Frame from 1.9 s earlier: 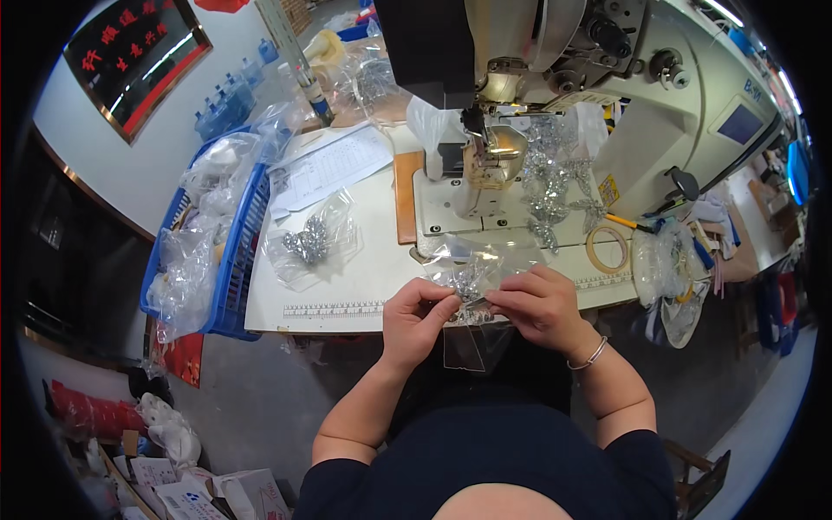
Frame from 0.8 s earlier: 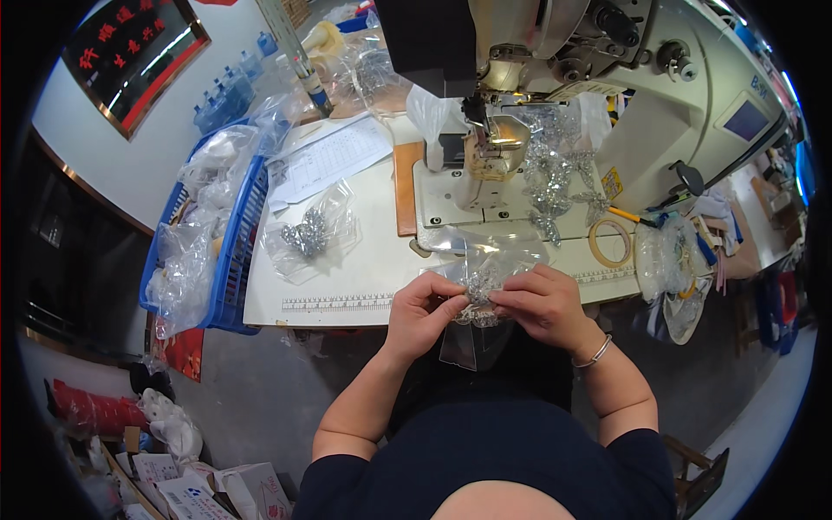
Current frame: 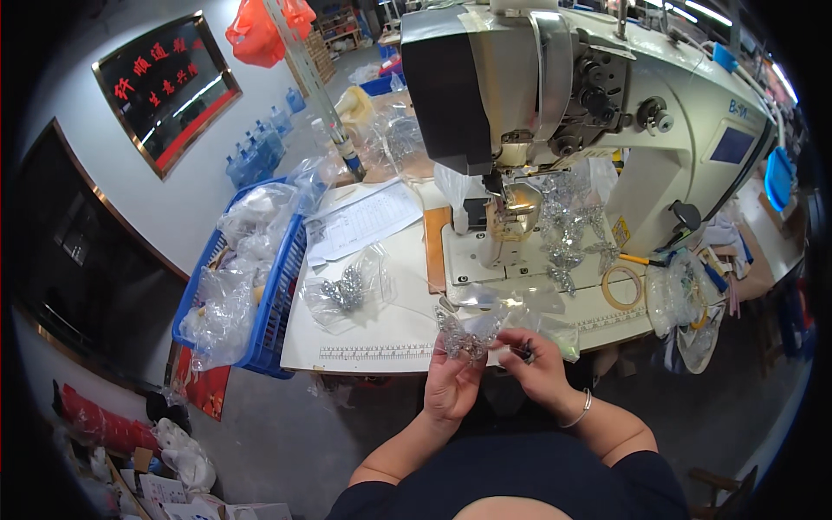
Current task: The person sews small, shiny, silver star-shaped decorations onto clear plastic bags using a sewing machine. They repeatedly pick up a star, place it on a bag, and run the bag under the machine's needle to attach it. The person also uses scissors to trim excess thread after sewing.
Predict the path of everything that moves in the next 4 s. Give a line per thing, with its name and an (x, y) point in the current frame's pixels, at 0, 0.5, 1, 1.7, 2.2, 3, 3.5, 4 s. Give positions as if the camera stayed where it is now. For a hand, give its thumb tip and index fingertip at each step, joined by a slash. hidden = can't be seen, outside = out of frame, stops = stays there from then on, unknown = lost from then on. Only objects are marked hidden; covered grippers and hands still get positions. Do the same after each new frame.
clear plastic piece with silver star: (464, 335) (479, 321) (360, 283) (347, 282) stops
silver star decoration: (602, 248) (602, 248) (602, 248) (602, 248) (602, 248) (602, 248) (623, 237) (533, 317)
clear plastic piece: hidden hidden hidden hidden (479, 324) (505, 315) (479, 319) (517, 349)
green-handled thread snips: (524, 351) (542, 322) (599, 281) (611, 306) (588, 306) (610, 305) stops
left hand: (463, 356)/(451, 315) (465, 338)/(454, 302) (354, 293)/(338, 276) (334, 302)/(293, 289) (419, 298)/(414, 279) (492, 338)/(502, 336) (451, 304)/(456, 298) (514, 320)/(514, 311)
right hand: (503, 351)/(498, 337) (511, 334)/(514, 292) (595, 285)/(592, 271) (604, 309)/(610, 293) (589, 313)/(595, 300) (547, 347)/(544, 343) (629, 238)/(632, 229) (532, 309)/(529, 314)

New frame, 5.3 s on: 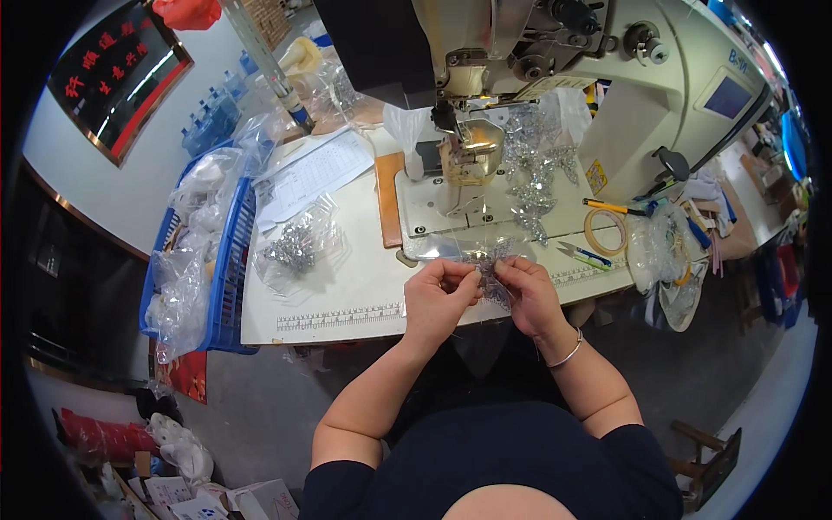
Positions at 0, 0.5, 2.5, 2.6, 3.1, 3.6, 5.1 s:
silver star decoration: (487, 273) (488, 274) (472, 288) (472, 289) (470, 291) (470, 286) (439, 300)
clear plastic piece: (478, 312) (479, 313) (481, 321) (483, 322) (479, 324) (479, 321) (445, 317)
left hand: (476, 274)/(471, 272) (474, 273)/(468, 271) (464, 291)/(466, 284) (460, 292)/(465, 284) (467, 294)/(464, 276) (463, 289)/(459, 269) (432, 308)/(415, 285)
right hand: (500, 264)/(496, 269) (504, 269)/(496, 270) (477, 285)/(473, 272) (479, 286)/(475, 272) (477, 283)/(474, 273) (498, 257)/(483, 252) (459, 262)/(469, 264)

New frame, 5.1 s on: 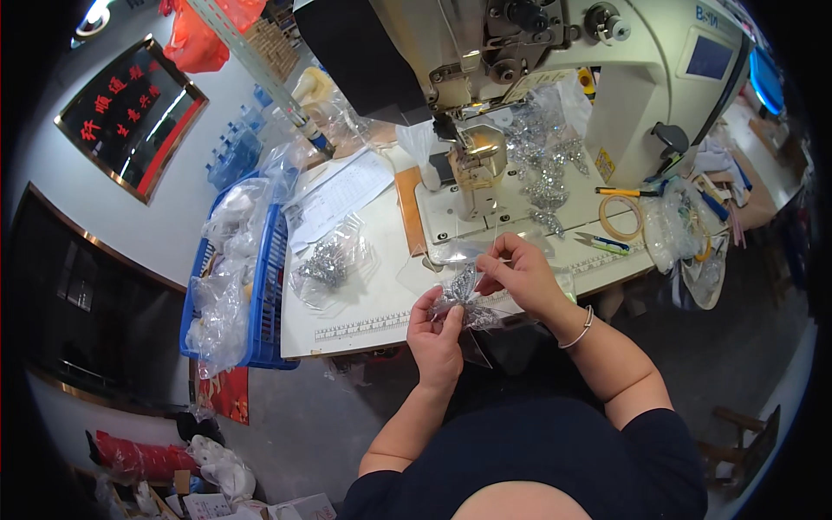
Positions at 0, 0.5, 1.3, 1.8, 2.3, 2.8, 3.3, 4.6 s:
silver star decoration: (463, 298) (462, 297) (454, 292) (467, 295) (471, 294) (471, 290) (487, 303) (485, 231)
clear plastic piece: (473, 316) (482, 315) (461, 304) (477, 306) (477, 306) (478, 306) (495, 325) (487, 249)
left hand: (458, 307)/(441, 287) (462, 302)/(449, 285) (450, 296)/(441, 286) (428, 308)/(455, 287) (434, 309)/(459, 289) (469, 300)/(466, 288) (490, 317)/(481, 282) (445, 280)/(484, 217)
right hand: (479, 260)/(489, 262) (470, 289)/(475, 267) (474, 304)/(474, 286) (486, 296)/(489, 290) (489, 297)/(492, 289) (483, 306)/(488, 299) (499, 303)/(492, 273) (511, 226)/(523, 225)

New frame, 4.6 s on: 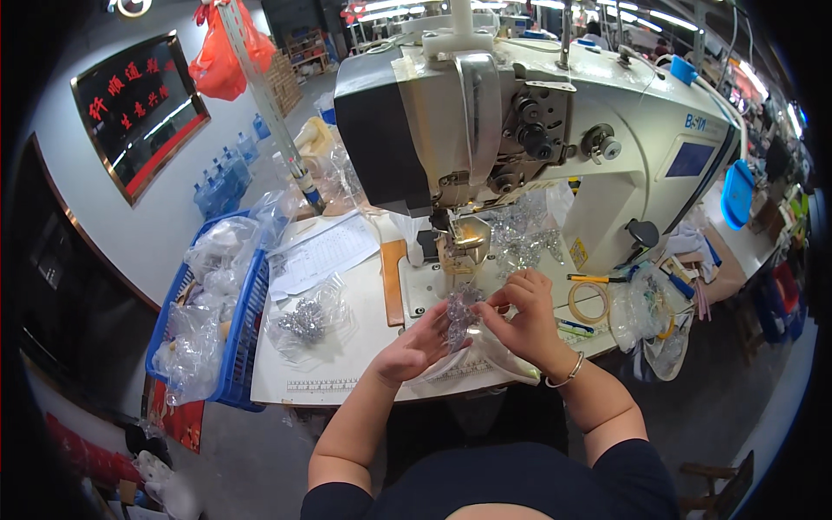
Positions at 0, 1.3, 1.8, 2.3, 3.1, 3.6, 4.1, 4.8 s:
silver star decoration: (462, 313) (462, 368) (454, 372) (453, 371) (454, 253) (445, 247) stops
clear plastic piece: (462, 330) (465, 392) (457, 398) (458, 396) (437, 276) (430, 264) stops
left hand: (422, 356)/(460, 299) (456, 377)/(459, 354) (456, 382)/(463, 359) (455, 381)/(455, 362) (443, 253)/(440, 254) (435, 229)/(437, 232) (431, 231)/(441, 224) (431, 228)/(435, 231)
right hand: (485, 310)/(496, 310) (477, 360)/(480, 358) (471, 364)/(479, 362) (470, 363)/(476, 360) (474, 248)/(480, 255) (466, 231)/(474, 238) (468, 237)/(472, 235) (467, 236)/(472, 232)

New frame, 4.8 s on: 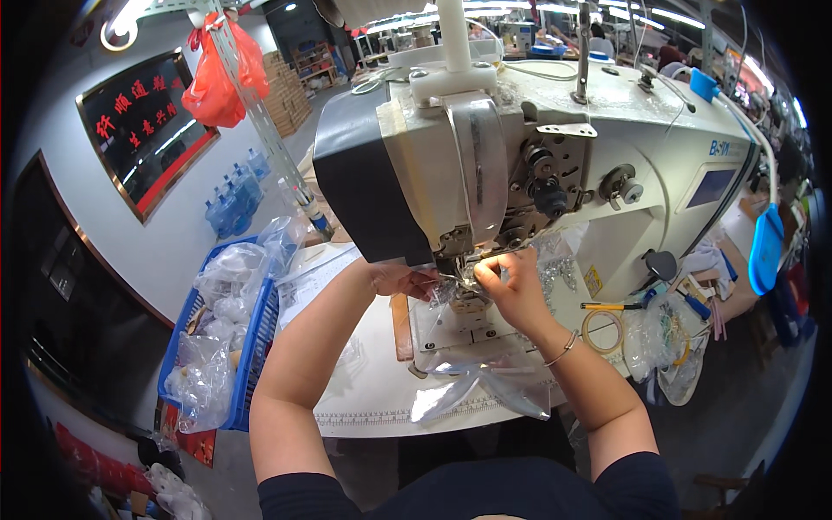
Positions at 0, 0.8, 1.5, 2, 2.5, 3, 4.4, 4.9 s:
silver star decoration: (451, 287) (459, 386) (461, 397) (456, 398) (453, 414) (457, 419) (467, 431) (468, 419)
clear plastic piece: (438, 305) (469, 403) (473, 415) (467, 411) (465, 414) (465, 419) (469, 438) (470, 425)
green-handled thread snips: hidden (572, 358) (475, 393) (525, 383) (500, 418) (487, 423) hidden (503, 402)
left hand: (441, 264)/(445, 265) (448, 396)/(444, 389) (451, 407)/(446, 398) (446, 408)/(440, 401) (437, 420)/(447, 428) (447, 426)/(445, 432) (446, 434)/(449, 431) (448, 425)/(456, 426)
right hand: (478, 274)/(483, 268) (575, 368)/(575, 353) (487, 404)/(479, 378) (516, 384)/(519, 371) (502, 436)/(499, 419) (493, 433)/(488, 423) (502, 438)/(488, 435) (485, 432)/(486, 392)

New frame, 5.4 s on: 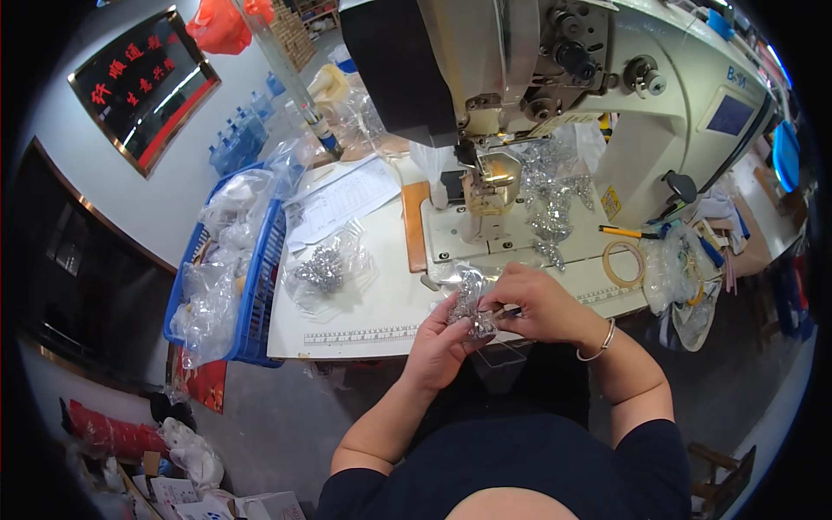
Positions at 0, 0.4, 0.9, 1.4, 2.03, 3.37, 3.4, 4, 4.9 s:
silver star decoration: (472, 305) (445, 299) (464, 301) (470, 307) stops
clear plastic piece: (481, 317) (450, 285) (462, 290) (465, 297) (470, 291) (468, 298) (468, 299) (465, 306) (468, 305)
green-handled thread snips: (506, 312) (543, 251) (510, 273) (468, 267) (495, 246) (484, 268) stops
left hand: (463, 320)/(463, 286) (441, 313)/(424, 283) (459, 314)/(442, 282) (433, 301)/(457, 276) (464, 311)/(452, 283) (441, 323)/(455, 284) (438, 322)/(454, 284) (464, 317)/(453, 287) (436, 306)/(453, 281)
right hand: (496, 324)/(488, 300) (526, 277)/(524, 262) (489, 284)/(487, 258) (459, 284)/(466, 267) (469, 261)/(475, 254) (476, 291)/(483, 281) (476, 291)/(482, 282) (462, 300)/(470, 282) (464, 289)/(472, 283)

